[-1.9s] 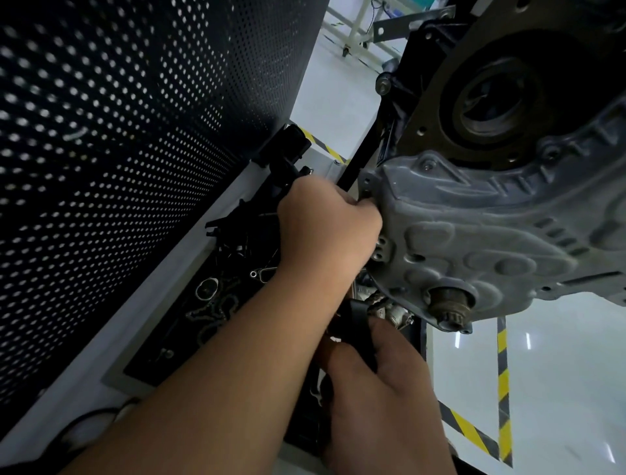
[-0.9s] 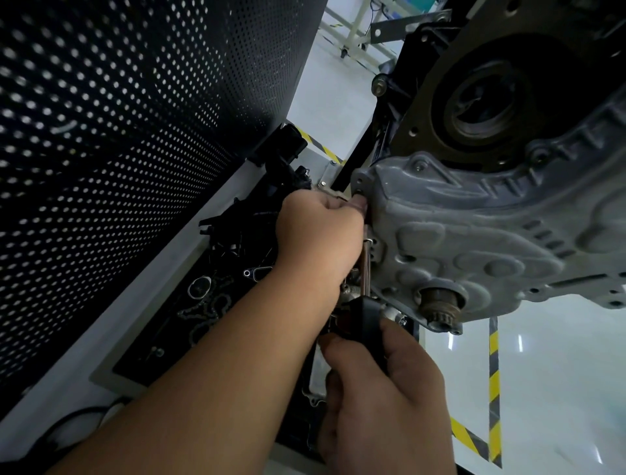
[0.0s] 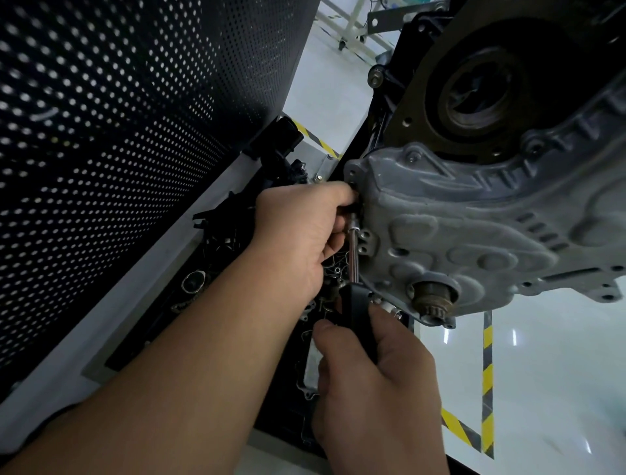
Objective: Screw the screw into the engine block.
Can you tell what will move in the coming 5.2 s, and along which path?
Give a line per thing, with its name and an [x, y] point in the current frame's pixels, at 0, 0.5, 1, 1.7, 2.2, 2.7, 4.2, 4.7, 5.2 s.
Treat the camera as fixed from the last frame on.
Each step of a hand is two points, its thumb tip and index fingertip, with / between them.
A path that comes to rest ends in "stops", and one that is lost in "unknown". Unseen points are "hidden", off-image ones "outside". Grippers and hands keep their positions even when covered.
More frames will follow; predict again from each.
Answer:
ratchet wrench with red handle and black socket extension: [358, 313] [356, 304] [354, 313] [312, 396] [273, 379] [277, 368] [292, 381] [297, 362] [293, 366]
left hand: [356, 196]/[345, 196] [353, 199]/[341, 197] [352, 255]/[359, 291] [328, 244]/[360, 272] [336, 263]/[345, 269] [343, 264]/[356, 257] [341, 246]/[368, 236] [350, 251]/[347, 267] [341, 250]/[339, 263]
right hand: [314, 320]/[315, 324] [310, 325]/[324, 348] [323, 316]/[365, 304] [391, 438]/[427, 464] [304, 468]/outside outside [329, 445]/[340, 440] [362, 470]/[392, 474] outside/[415, 456]

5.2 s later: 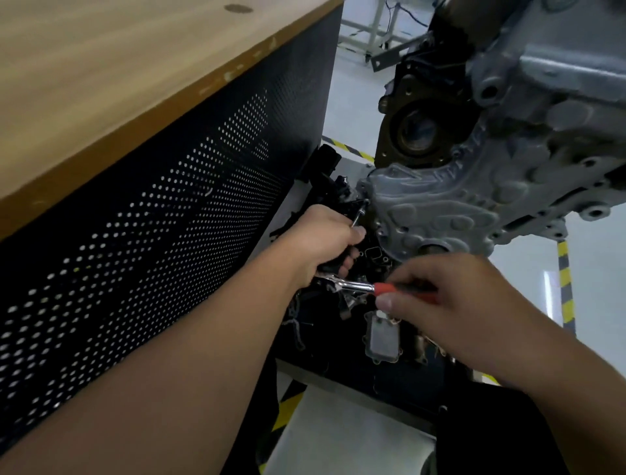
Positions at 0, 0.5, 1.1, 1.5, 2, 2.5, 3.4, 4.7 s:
ratchet wrench with red handle and black socket extension: [337, 284] [346, 287] [337, 289] [346, 288] [349, 295] [338, 291] [332, 287] [328, 285]
left hand: [361, 233]/[360, 240] [363, 234]/[367, 240] [359, 230]/[373, 222] [366, 231]/[374, 216] [367, 227]/[377, 243] [368, 233]/[376, 236] [358, 231]/[369, 223] [356, 226]/[370, 216]
right hand: [379, 300]/[383, 300] [386, 305]/[395, 308] [367, 304]/[380, 309] [383, 304]/[391, 298] [381, 305]/[393, 297] [362, 306]/[369, 304] [358, 322]/[380, 331] [367, 311]/[371, 316]

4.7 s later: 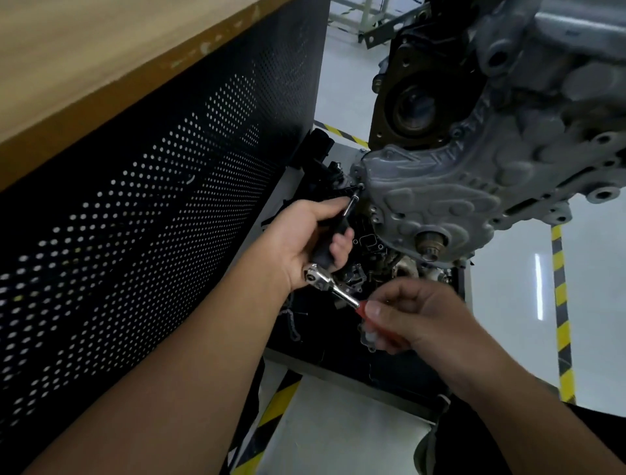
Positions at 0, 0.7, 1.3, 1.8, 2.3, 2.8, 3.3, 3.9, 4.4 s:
ratchet wrench with red handle and black socket extension: [319, 276] [321, 282] [320, 279] [323, 289] [329, 287] [315, 279] [322, 283] [322, 302] [329, 291]
left hand: [348, 213]/[363, 202] [351, 219]/[362, 222] [350, 221]/[364, 221] [346, 225]/[369, 213] [355, 219]/[376, 215] [354, 219]/[367, 211] [356, 222]/[358, 199] [345, 227]/[345, 193] [363, 220]/[369, 197]
right hand: [360, 303]/[364, 309] [348, 307]/[345, 310] [345, 316]/[354, 321] [352, 312]/[357, 317] [338, 301]/[371, 329] [297, 306]/[319, 328] [317, 300]/[358, 310] [304, 309]/[322, 321] [323, 298]/[358, 318]

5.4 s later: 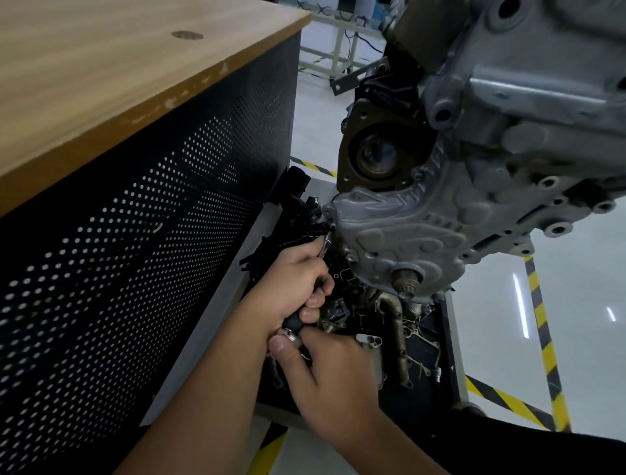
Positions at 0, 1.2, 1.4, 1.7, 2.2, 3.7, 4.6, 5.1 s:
ratchet wrench with red handle and black socket extension: [291, 335] [283, 328] [291, 330] [288, 332] [296, 344] [293, 336] [303, 330] [298, 333]
left hand: [324, 272]/[333, 231] [325, 266]/[329, 230] [333, 265]/[348, 240] [330, 260]/[350, 235] [327, 269]/[326, 229] [321, 257]/[336, 253] [327, 255]/[333, 250] [323, 280]/[343, 281]
right hand: [274, 335]/[300, 363] [261, 342]/[286, 339] [272, 340]/[302, 351] [278, 348]/[306, 362] [289, 358]/[311, 366] [320, 309]/[336, 359] [332, 308]/[326, 322] [303, 287]/[302, 313]

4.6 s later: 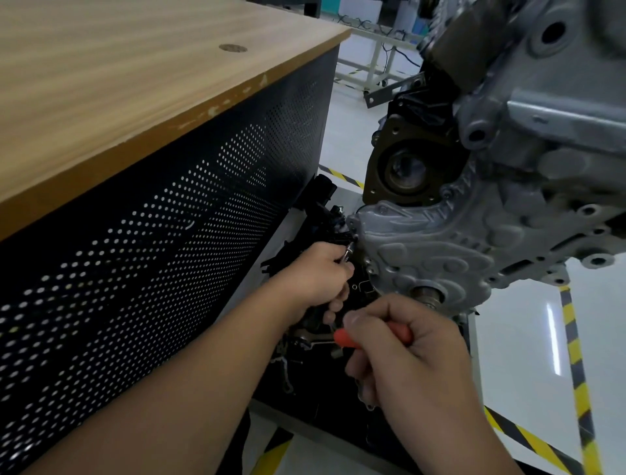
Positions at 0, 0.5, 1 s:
left hand: [347, 265]/[354, 261] [341, 290]/[362, 293] [346, 271]/[354, 281]
right hand: [349, 319]/[341, 332] [322, 295]/[318, 321] [329, 286]/[333, 319]

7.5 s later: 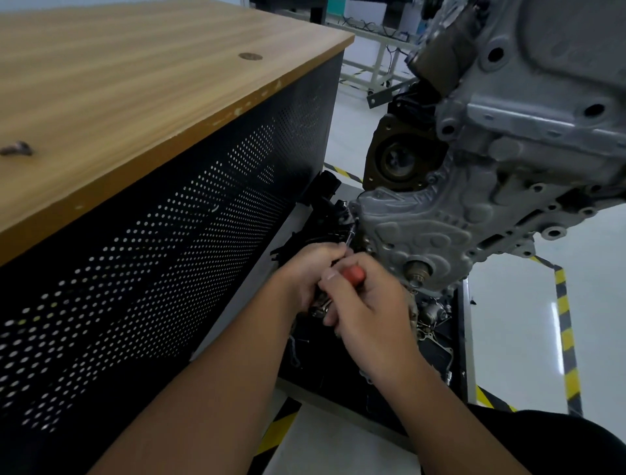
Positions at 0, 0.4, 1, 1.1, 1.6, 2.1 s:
ratchet wrench with red handle and black socket extension: [325, 302] [311, 256] [325, 271] [336, 273] [340, 312] [329, 330]
right hand: [329, 274]/[328, 285] [294, 257]/[293, 250] [307, 273]/[309, 278] [313, 274]/[318, 280] [354, 305]/[343, 301] [314, 333]/[322, 335]

